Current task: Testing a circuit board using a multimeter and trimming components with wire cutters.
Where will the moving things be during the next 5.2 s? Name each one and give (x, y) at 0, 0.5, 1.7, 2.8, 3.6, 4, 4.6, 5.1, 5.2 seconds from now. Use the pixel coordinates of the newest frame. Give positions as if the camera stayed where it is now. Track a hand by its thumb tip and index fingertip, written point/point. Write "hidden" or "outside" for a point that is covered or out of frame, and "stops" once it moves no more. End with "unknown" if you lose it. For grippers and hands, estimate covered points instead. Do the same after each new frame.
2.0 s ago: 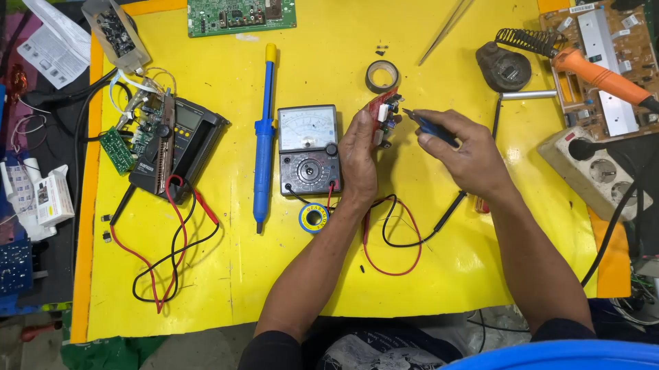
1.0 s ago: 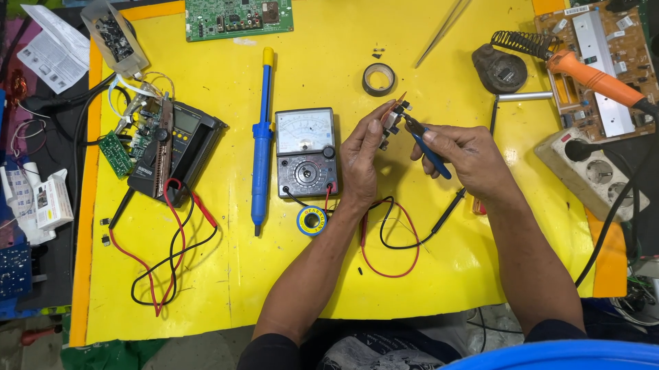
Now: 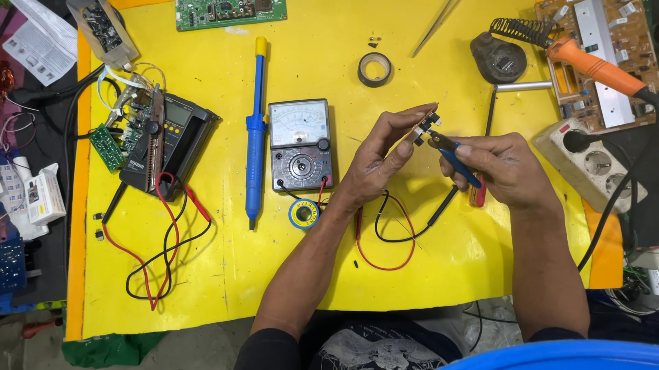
red circuit board: (422, 127) (412, 132) (411, 127) (398, 128) (404, 131) (396, 120) (379, 122) (377, 131) (369, 137)
blue-handled wire cutters: (451, 154) (452, 152) (442, 151) (429, 152) (435, 164) (450, 164) (445, 154) (467, 134) (467, 134)
small black transistor: hidden hidden hidden hidden (422, 125) (440, 128) (405, 145) (405, 149) (404, 150)
blue and yellow solder spool: (303, 213) (303, 213) (303, 213) (303, 213) (303, 213) (275, 204) stops
left hand: (411, 144)/(423, 120) (412, 143)/(421, 121) (404, 136)/(415, 118) (402, 138)/(406, 112) (399, 126)/(414, 115) (389, 120)/(400, 106) (395, 127)/(371, 101) (371, 117)/(370, 104) (359, 118)/(362, 108)
right hand: (459, 152)/(440, 146) (465, 149)/(445, 152) (457, 145)/(436, 151) (445, 153)/(423, 144) (452, 150)/(434, 156) (469, 156)/(448, 153) (441, 165)/(439, 134) (402, 153)/(401, 145) (416, 158)/(403, 145)

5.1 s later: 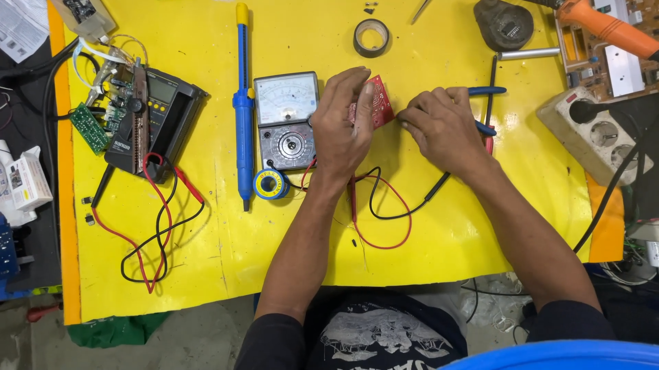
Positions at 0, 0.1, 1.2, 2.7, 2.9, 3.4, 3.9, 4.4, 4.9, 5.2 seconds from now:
red circuit board: (375, 104) (365, 111) (360, 108) stops
red multimeter probe: (353, 199) (353, 199) (312, 163) (383, 132) stops
black multimeter probe: (438, 186) (438, 186) (476, 146) (445, 129) stops
left hand: (367, 88)/(367, 73) (355, 88)/(358, 78) (321, 173)/(328, 154) (395, 132)/(398, 123) stops
right hand: (401, 128)/(400, 119) (415, 132)/(402, 119) (449, 139)/(448, 133) (420, 128)/(414, 118) stops

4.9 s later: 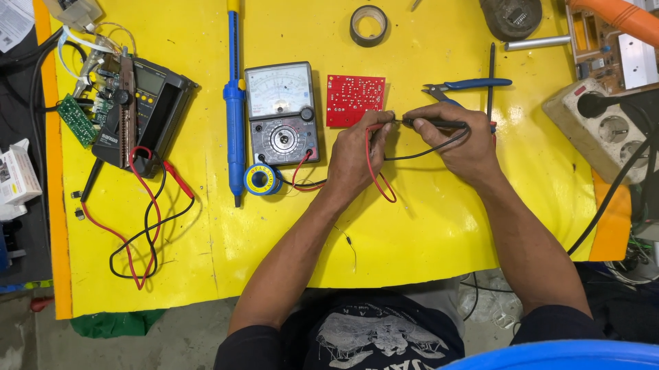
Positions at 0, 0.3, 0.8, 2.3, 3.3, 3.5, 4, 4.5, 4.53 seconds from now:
red multimeter probe: (378, 126) (377, 127) (378, 126) (379, 126) (295, 120) (309, 122) (357, 127) (362, 130) (362, 129)
black multimeter probe: (439, 123) (438, 124) (438, 123) (439, 123) (402, 86) (410, 93) (443, 99) stops
left hand: (388, 128)/(393, 119) (388, 127)/(392, 119) (386, 128)/(391, 118) (389, 125)/(393, 118) (308, 112)/(300, 94) (327, 111)/(327, 100) (368, 125)/(365, 113) (372, 123)/(372, 108) (371, 122)/(371, 107)
right hand: (415, 122)/(409, 114) (415, 122)/(409, 114) (413, 123)/(409, 114) (412, 123)/(408, 114) (380, 86)/(381, 58) (380, 89)/(386, 87) (431, 74)/(416, 51) (435, 71)/(409, 79) (427, 74)/(408, 76)

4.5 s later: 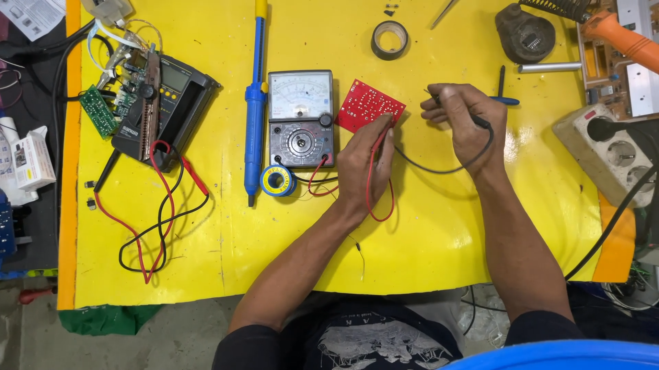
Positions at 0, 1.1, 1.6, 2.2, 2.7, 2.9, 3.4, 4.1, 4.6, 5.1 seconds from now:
black multimeter probe: (463, 112) (449, 113) stops
right hand: (448, 90)/(428, 91) (414, 113)/(413, 104) stops

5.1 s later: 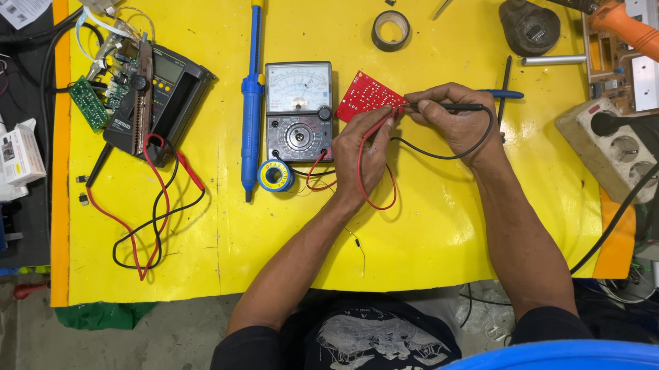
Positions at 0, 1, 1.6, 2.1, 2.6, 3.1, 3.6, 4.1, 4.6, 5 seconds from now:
red circuit board: (369, 100) (388, 98) (387, 100) (386, 100) (380, 100) (407, 88) (403, 91) (407, 86) (410, 84) (407, 88)
red multimeter probe: (377, 125) (361, 125) (351, 119) (349, 116) (345, 115) (345, 114) (339, 112) stops
black multimeter probe: (453, 107) (437, 124) (436, 126) (435, 122) (408, 129) (465, 101) (465, 102) (466, 107) (472, 105) (470, 104)
left hand: (390, 122)/(392, 107) (376, 117)/(377, 107) (368, 114)/(369, 105) (365, 110)/(365, 102) (362, 109)/(363, 99) (357, 109)/(359, 96) (356, 107)/(359, 93) (354, 106)/(356, 93) (344, 104)/(349, 92) (352, 105)/(358, 95)
right hand: (416, 107)/(413, 101) (412, 116)/(419, 111) (412, 120)/(415, 111) (413, 111)/(418, 99) (396, 132)/(388, 103) (430, 91)/(422, 88) (428, 92)/(419, 89) (426, 93)/(421, 86) (435, 87)/(425, 83) (433, 90)/(422, 84)

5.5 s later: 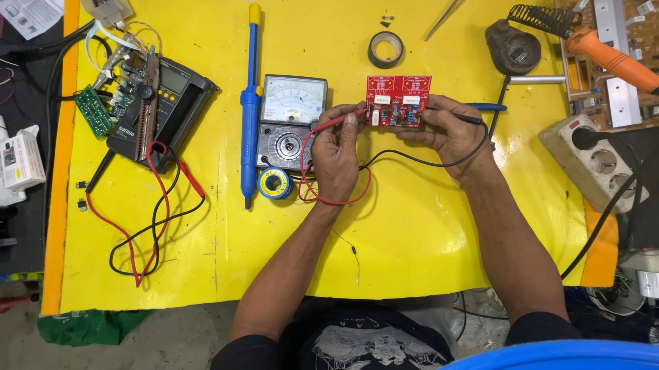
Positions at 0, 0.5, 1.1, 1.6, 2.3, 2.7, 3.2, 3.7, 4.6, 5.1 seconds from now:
red circuit board: (397, 102) (396, 102) (402, 104) (409, 91) (382, 132) (385, 134) stops
black multimeter probe: (462, 117) (459, 119) (474, 119) (458, 127) (431, 130) (424, 128) stops
right hand: (426, 113)/(413, 102) (425, 119)/(411, 101) (437, 103)/(419, 105) (433, 103)/(427, 100) (408, 113)/(408, 90) (390, 117)/(387, 112) (386, 113)/(386, 109) stops

